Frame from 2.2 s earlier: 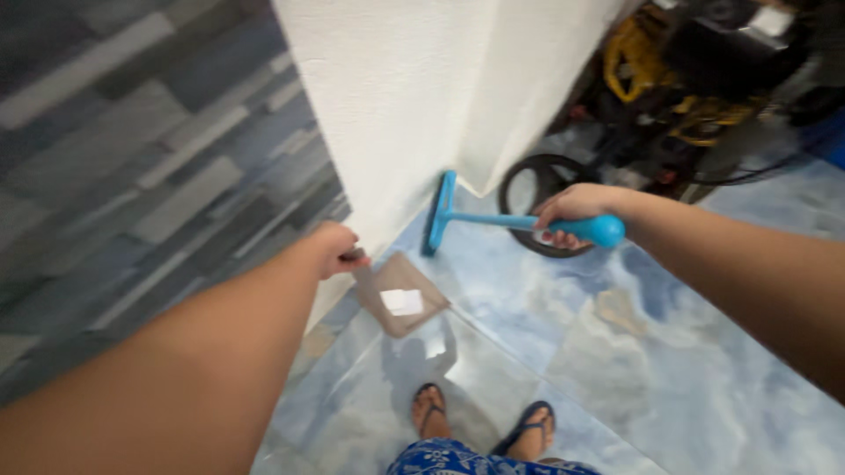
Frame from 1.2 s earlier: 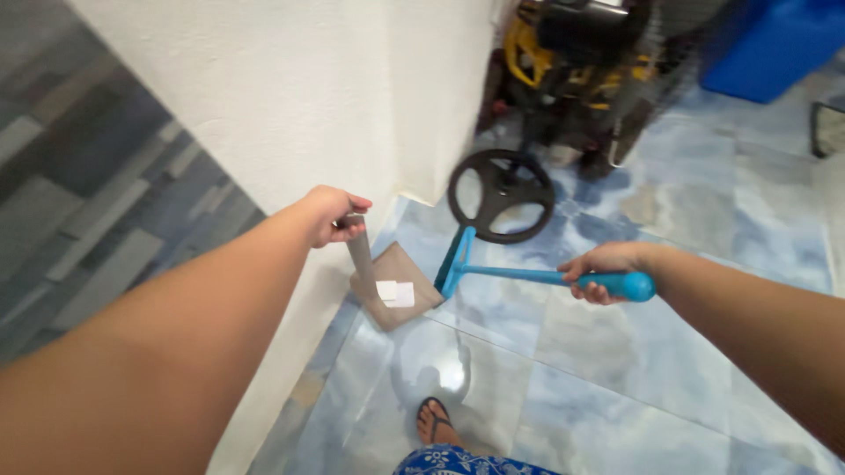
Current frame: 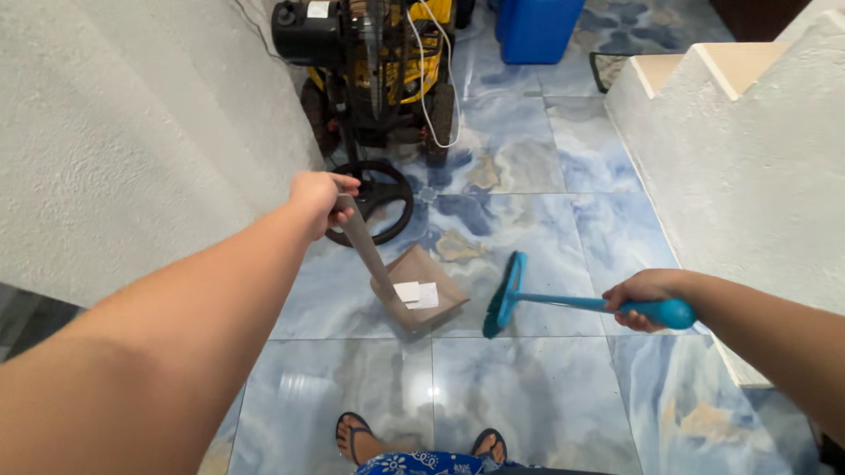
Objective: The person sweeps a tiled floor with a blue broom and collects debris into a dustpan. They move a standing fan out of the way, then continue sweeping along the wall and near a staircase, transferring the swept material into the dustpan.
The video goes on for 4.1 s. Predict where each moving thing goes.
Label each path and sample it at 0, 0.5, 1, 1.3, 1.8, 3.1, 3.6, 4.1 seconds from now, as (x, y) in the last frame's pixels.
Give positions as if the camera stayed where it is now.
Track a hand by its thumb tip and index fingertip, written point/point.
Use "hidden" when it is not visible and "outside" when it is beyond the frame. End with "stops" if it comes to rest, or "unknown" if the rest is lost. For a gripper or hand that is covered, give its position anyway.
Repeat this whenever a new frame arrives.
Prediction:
blue broom: (557, 301) (539, 326) (600, 320) (582, 333) (646, 346) (688, 385) (750, 447) (702, 456)
brown long-handled dustpan: (403, 285) (405, 265) (420, 275) (437, 274) (471, 274) (509, 271) (524, 277) (527, 276)
left hand: (336, 183)/(355, 184) (347, 154)/(362, 156) (354, 155)/(371, 157) (363, 147)/(382, 149) (423, 152)/(445, 155) (511, 172)/(534, 178) (523, 173)/(542, 177) (538, 174)/(554, 181)
right hand: (609, 307)/(602, 297) (615, 344)/(595, 327) (667, 347)/(647, 328) (669, 370)/(643, 347) (741, 401)/(708, 369) (742, 438)/(743, 442) outside (735, 466)/outside

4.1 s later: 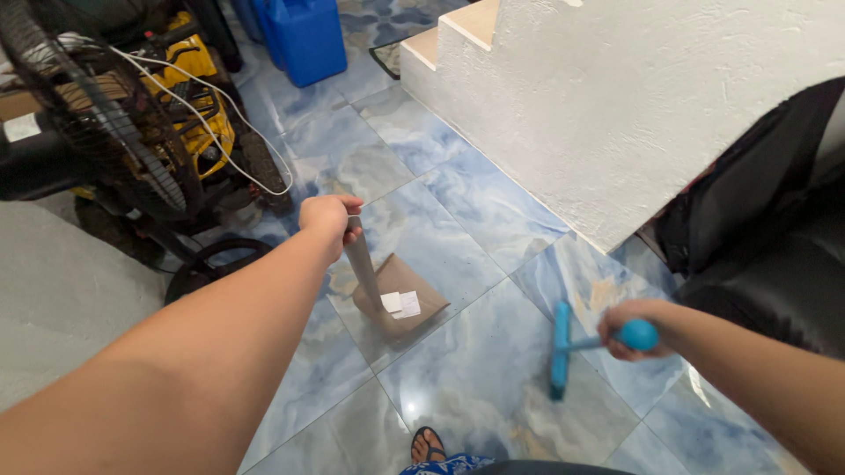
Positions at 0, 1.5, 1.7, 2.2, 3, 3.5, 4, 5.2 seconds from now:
blue broom: (585, 344) (554, 308) (598, 313) (721, 359) (651, 270) (624, 312) (603, 278) (566, 234)
brown long-handled dustpan: (387, 294) (386, 296) (395, 291) (462, 292) (482, 325) (458, 322) (437, 341) (402, 356)
left hand: (343, 203)/(360, 202) (349, 201)/(366, 201) (362, 198)/(380, 198) (401, 202)/(418, 198) (406, 242)/(423, 235) (385, 250)/(402, 241) (359, 269)/(377, 257) (313, 306)/(331, 294)
right hand: (605, 336)/(612, 341) (607, 299)/(611, 308) (660, 325)/(666, 332) (761, 345)/(768, 354) (717, 281)/(726, 284) (649, 295)/(653, 292) (666, 279)/(672, 281) (622, 224)/(626, 225)

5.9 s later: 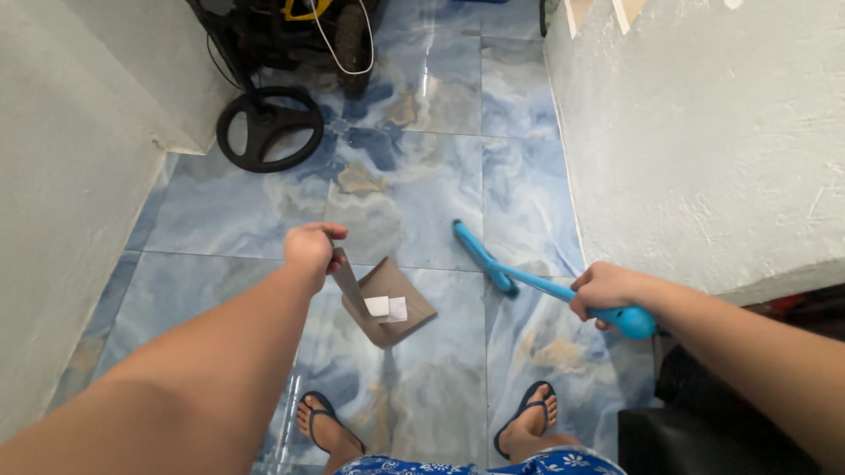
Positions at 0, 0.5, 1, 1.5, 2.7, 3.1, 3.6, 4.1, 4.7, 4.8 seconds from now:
blue broom: (535, 281) (528, 217) (522, 269) (540, 263) (478, 298) (498, 266) (492, 283) (480, 271) (450, 313) (443, 312)
brown long-handled dustpan: (376, 301) (369, 302) (369, 306) (370, 310) (366, 310) (365, 308) (355, 316) (350, 317) (339, 326) (339, 328)
left hand: (323, 240)/(343, 232) (333, 254)/(346, 240) (346, 272)/(332, 251) (353, 274)/(337, 252) (351, 276)/(340, 256) (344, 272)/(332, 257) (331, 276)/(317, 263) (314, 283)/(301, 270) (315, 292)/(300, 278) (315, 293)/(300, 279)
right hand: (585, 315)/(577, 304) (570, 244)/(566, 227) (615, 296)/(583, 270) (579, 296)/(579, 295) (551, 322)/(530, 299) (580, 279)/(559, 262) (543, 302)/(529, 286) (578, 269)/(551, 253) (523, 329)/(501, 306) (524, 323)/(501, 301)

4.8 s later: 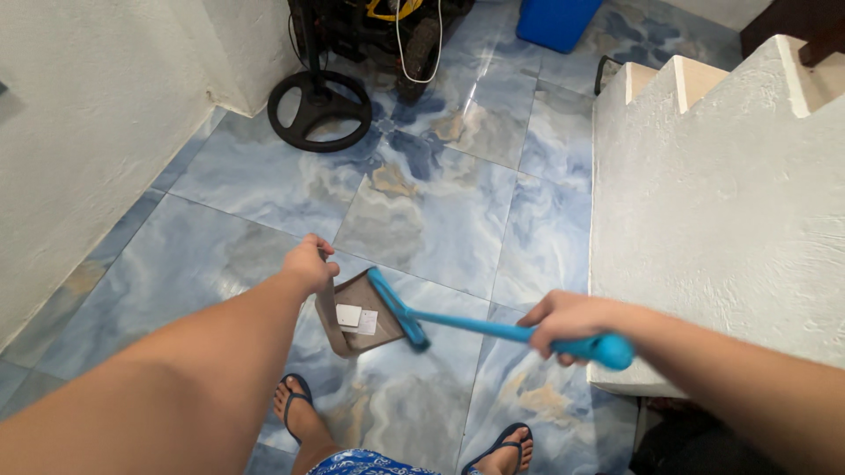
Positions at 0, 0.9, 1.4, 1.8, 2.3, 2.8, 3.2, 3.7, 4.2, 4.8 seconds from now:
blue broom: (469, 325) (470, 329) (525, 291) (460, 327) (511, 297) (453, 323) (458, 294) (520, 307) (518, 321) (395, 400)
brown long-handled dustpan: (347, 310) (348, 310) (344, 302) (340, 308) (331, 312) (324, 314) (323, 314) (331, 325) (324, 318) (241, 378)
left hand: (336, 270)/(326, 252) (336, 272)/(329, 254) (316, 252)/(309, 234) (318, 265)/(311, 247) (289, 272)/(284, 253) (304, 279)/(299, 259) (308, 277)/(303, 257) (306, 260)/(323, 260) (279, 240)/(297, 228) (40, 290)/(64, 297)
right hand: (548, 356)/(523, 331) (548, 362)/(521, 333) (593, 327)/(576, 304) (525, 361)/(506, 335) (584, 331)/(570, 310) (511, 359)/(495, 335) (535, 323)/(515, 306) (585, 351)/(575, 330) (588, 363)/(573, 344) (461, 397)/(465, 394)

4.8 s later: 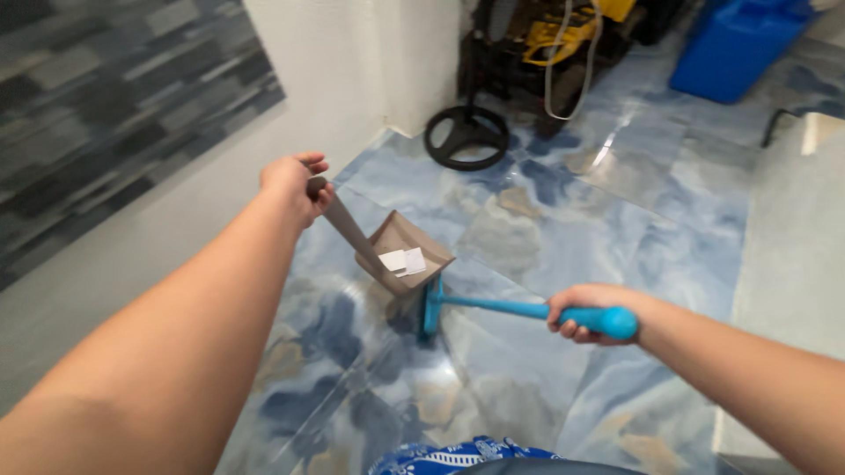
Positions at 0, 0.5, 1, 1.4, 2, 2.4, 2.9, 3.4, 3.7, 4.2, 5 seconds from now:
blue broom: (491, 305) (514, 340) (555, 394) (644, 455) (578, 442) outside (534, 403) (579, 326) (597, 318) (531, 340) (486, 324)
brown long-handled dustpan: (389, 253) (349, 284) (370, 309) (387, 331) (420, 349) (417, 339) (389, 328) (382, 325) (395, 330) (404, 345) (395, 332)
left hand: (312, 158)/(321, 165) (293, 181)/(301, 186) (328, 206)/(338, 207) (371, 229)/(377, 232) (405, 248)/(416, 248) (397, 242)/(408, 243) (382, 240)/(389, 243) (359, 256)/(375, 252) (369, 278)/(384, 269) (387, 293)/(399, 278) (394, 291)/(385, 276)
right hand: (548, 316)/(553, 315) (568, 354)/(573, 365) (645, 443)/(636, 453) outside outside outside (566, 421)/(578, 428) (628, 353)/(636, 354) (646, 342)/(652, 342) (585, 369)/(576, 350) (542, 345)/(529, 333)

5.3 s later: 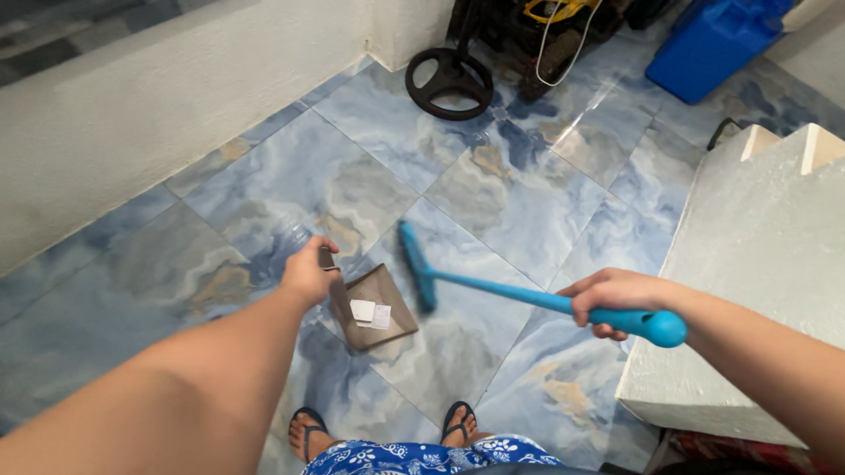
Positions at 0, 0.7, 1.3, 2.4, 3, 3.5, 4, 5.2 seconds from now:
blue broom: (499, 289) (453, 307) (459, 280) (416, 270) (349, 244) (355, 275) (323, 242) (252, 223)
brown long-handled dustpan: (360, 305) (297, 305) (226, 311) (148, 314) (116, 319) (108, 313) (90, 317) (43, 278)
left hand: (339, 276)/(331, 253) (277, 234)/(263, 225) (186, 228)/(159, 226) (79, 223)/(41, 224) (33, 230)/outside (20, 228)/outside outside outside
right hand: (579, 320)/(554, 303) (480, 311)/(488, 309) (493, 282)/(502, 283) (448, 260)/(455, 260) (373, 223)/(383, 221) (377, 244)/(386, 243) (348, 221)/(356, 221) (296, 200)/(303, 200)

